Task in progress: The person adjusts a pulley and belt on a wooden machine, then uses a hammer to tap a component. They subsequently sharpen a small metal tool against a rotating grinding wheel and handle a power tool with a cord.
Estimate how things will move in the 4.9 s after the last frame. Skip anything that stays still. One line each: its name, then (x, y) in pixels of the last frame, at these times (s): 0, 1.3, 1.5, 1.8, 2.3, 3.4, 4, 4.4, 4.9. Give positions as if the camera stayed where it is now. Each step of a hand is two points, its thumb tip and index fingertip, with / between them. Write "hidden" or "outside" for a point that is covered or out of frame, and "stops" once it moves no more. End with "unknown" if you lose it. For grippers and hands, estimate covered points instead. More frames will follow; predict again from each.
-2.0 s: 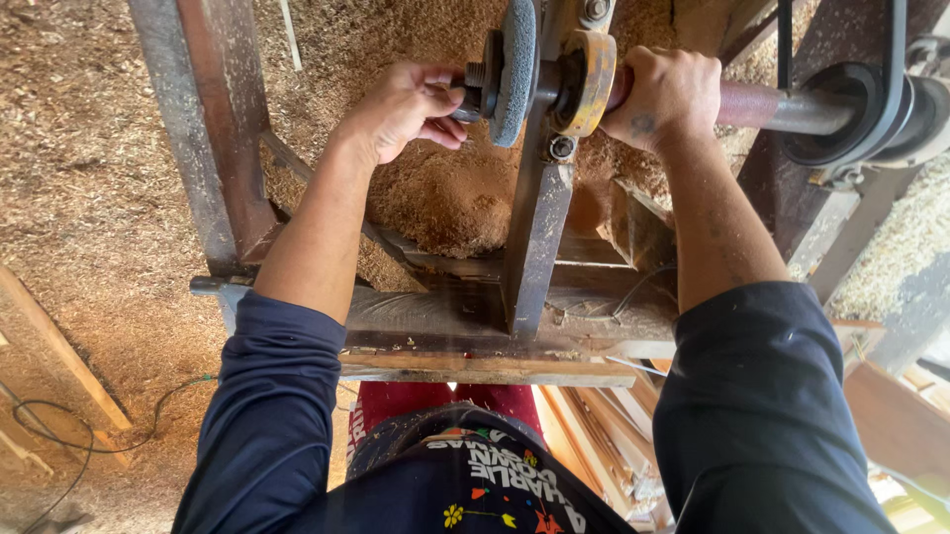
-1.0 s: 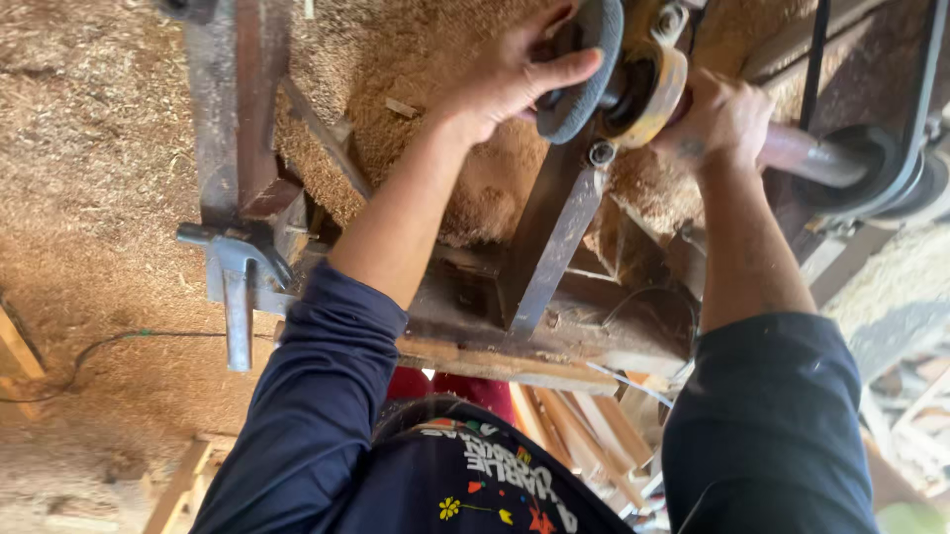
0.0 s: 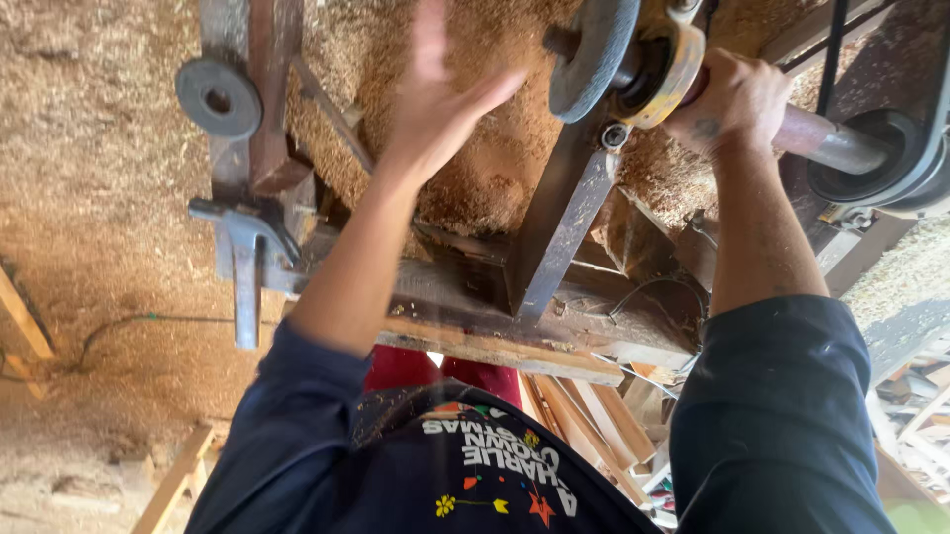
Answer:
gray grinding wheel: (594, 52) (506, 509) outside outside (633, 484) outside hidden hidden hidden
left hand: (513, 84)/outside (510, 506)/(521, 393) outside/(567, 501) outside (522, 424)/(547, 373) (507, 360)/(488, 288) (362, 291)/(360, 262) (242, 171)/(241, 151) (229, 114)/(217, 94)
right hand: (658, 91)/(699, 84) (561, 444)/(530, 392) (538, 525)/(552, 477) (563, 533)/(569, 504) (630, 489)/(625, 470) (648, 515)/(646, 517) (619, 420)/(620, 406) (545, 258)/(552, 244) (591, 113)/(665, 96)

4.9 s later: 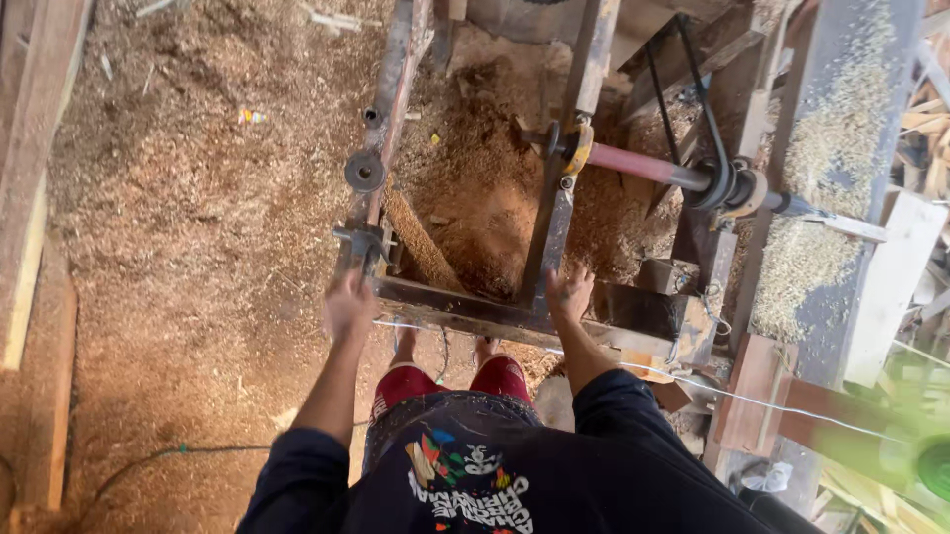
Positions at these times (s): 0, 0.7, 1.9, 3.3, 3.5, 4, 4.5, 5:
round metal flange washer: (364, 171) (387, 176) (404, 186) stops
thin metal circular blade: outside outside outside outside outside (558, 9) (543, 111) (534, 167)
left hand: (363, 281)/(355, 273) (401, 211)/(361, 181) (479, 135)/(472, 137) (544, 37)/(540, 36) (542, 34)/(540, 34) (531, 40)/(542, 50) (504, 117)/(503, 128) (511, 171)/(522, 179)
right hand: (548, 265)/(579, 255) (553, 231)/(588, 222) (610, 180)/(616, 192) (631, 183)/(632, 198) (629, 181)/(630, 196) (630, 182)/(633, 196) (622, 216)/(627, 220) (619, 184)/(625, 188)

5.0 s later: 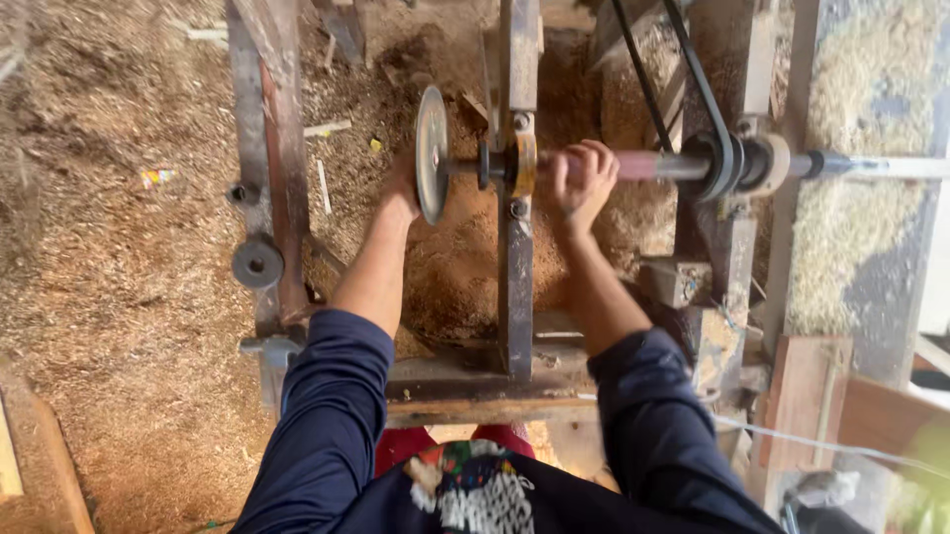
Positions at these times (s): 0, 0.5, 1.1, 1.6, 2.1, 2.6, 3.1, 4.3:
round metal flange washer: (257, 264) (257, 264) (257, 264) (255, 257) (253, 251) (435, 190) (476, 177) (477, 154)
thin metal circular blade: (432, 154) (430, 153) (460, 157) (482, 153) stops
left hand: (420, 146)/(441, 147) (418, 133)/(434, 166) (445, 158)/(455, 183) (319, 217)/(264, 197) (293, 241)/(262, 242) (436, 157)/(441, 184) (469, 153)/(483, 181) (444, 154)/(443, 158)
right hand: (551, 152)/(561, 156) (431, 210)/(449, 181) (452, 205)/(456, 210) (506, 235)/(534, 221) (489, 248)/(522, 222) (497, 257)/(532, 230) (500, 256)/(537, 229) (504, 255)/(541, 226)

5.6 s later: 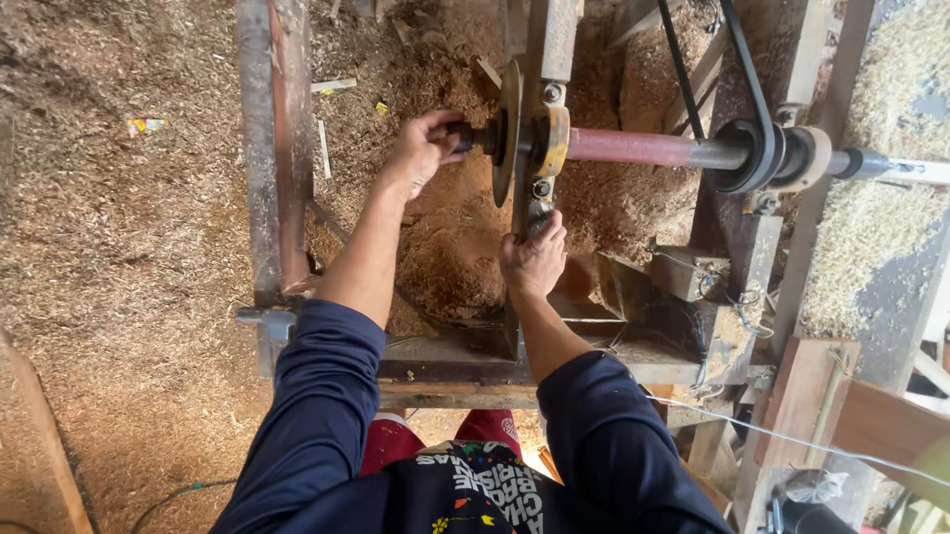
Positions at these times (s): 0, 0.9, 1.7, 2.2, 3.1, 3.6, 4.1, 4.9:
black hex nut: (460, 138) (464, 127) (470, 130) (474, 122) (485, 131) (487, 134) stops
claw hammer: (269, 322) (269, 322) (269, 322) (269, 322) (269, 322) (269, 322) (283, 323) (467, 157)
left hand: (458, 132)/(468, 112) (461, 124)/(465, 108) (466, 114)/(472, 101) (470, 111)/(477, 116) (478, 117)/(472, 98) (478, 135)/(491, 98) (308, 342)/(263, 334) (476, 154)/(467, 146)
right hand: (518, 238)/(557, 209) (514, 232)/(557, 203) (515, 232)/(560, 202) (518, 231)/(562, 200) (520, 233)/(564, 203) (518, 230)/(561, 201) (594, 131)/(609, 111) (585, 156)/(595, 139)

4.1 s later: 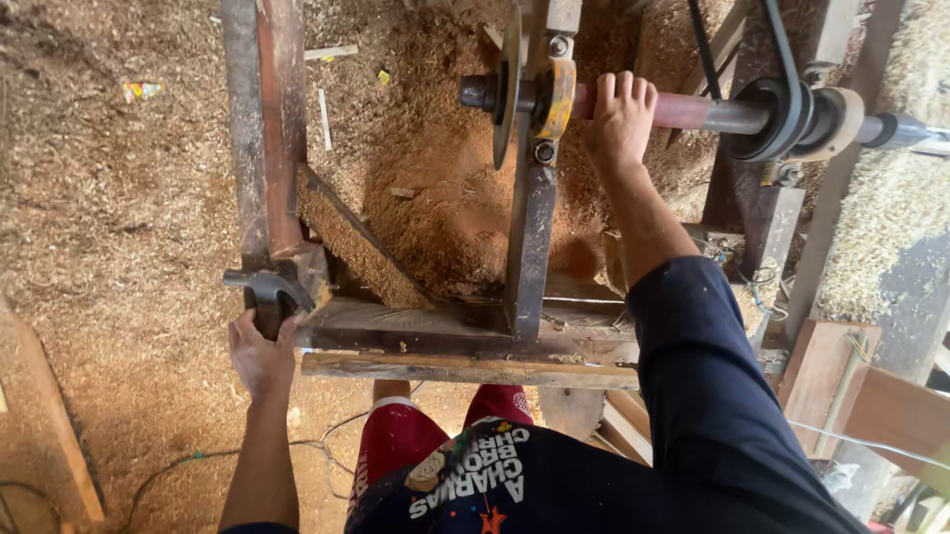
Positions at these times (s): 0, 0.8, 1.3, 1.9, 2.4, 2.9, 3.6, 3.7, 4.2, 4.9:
claw hammer: (267, 294) (440, 109) (450, 112) (440, 304) (735, 424) (777, 390) (713, 429) (705, 434) (669, 456) (669, 456)
left hand: (295, 316)/(250, 307) (465, 116)/(456, 108) (483, 137)/(465, 158) (557, 431)/(542, 417) (535, 411)/(534, 384) (563, 372)/(556, 348) (565, 372)/(558, 351) (605, 375)/(607, 370) (592, 307)/(590, 301) (613, 253)/(616, 267)
right hand: (593, 102)/(609, 81) (583, 129)/(594, 112) (580, 118)/(599, 91) (478, 440)/(487, 411) (685, 479)/(675, 480) (771, 451)/(774, 474) (720, 412)/(723, 410) (683, 392)/(683, 377) (724, 293)/(730, 277) (733, 191)/(731, 189)

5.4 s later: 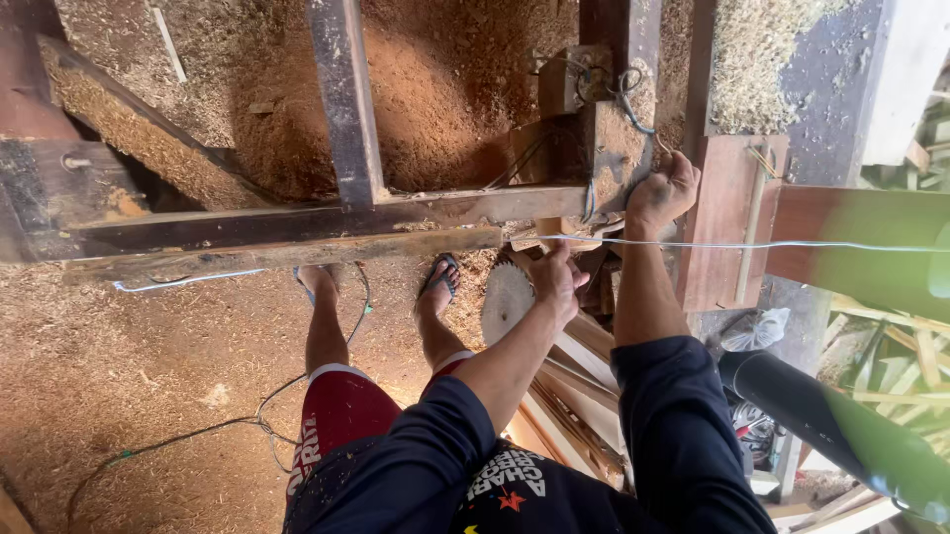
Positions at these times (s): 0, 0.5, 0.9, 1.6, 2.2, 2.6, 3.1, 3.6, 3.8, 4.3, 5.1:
small metal cutting bit: hidden hidden hidden (220, 388) outside outside (4, 116) (24, 141) (66, 123) (211, 88) (255, 70)
left hand: (561, 237)/(572, 256) (557, 246)/(565, 266) (556, 256)/(572, 264) (236, 399)/(245, 381) outside outside outside/(0, 111) (1, 152)/(20, 130) (29, 142)/(58, 122) (189, 106)/(203, 104) (236, 85)/(243, 85)
right hand: (669, 161)/(668, 151) (660, 179)/(659, 163) (660, 173)/(657, 162) (477, 341)/(486, 345) (187, 345)/(195, 307) (176, 332)/(188, 304) (80, 206)/(90, 183) (23, 162)/(40, 137) (58, 145)/(76, 127) (203, 91)/(213, 89) (253, 79)/(252, 77)

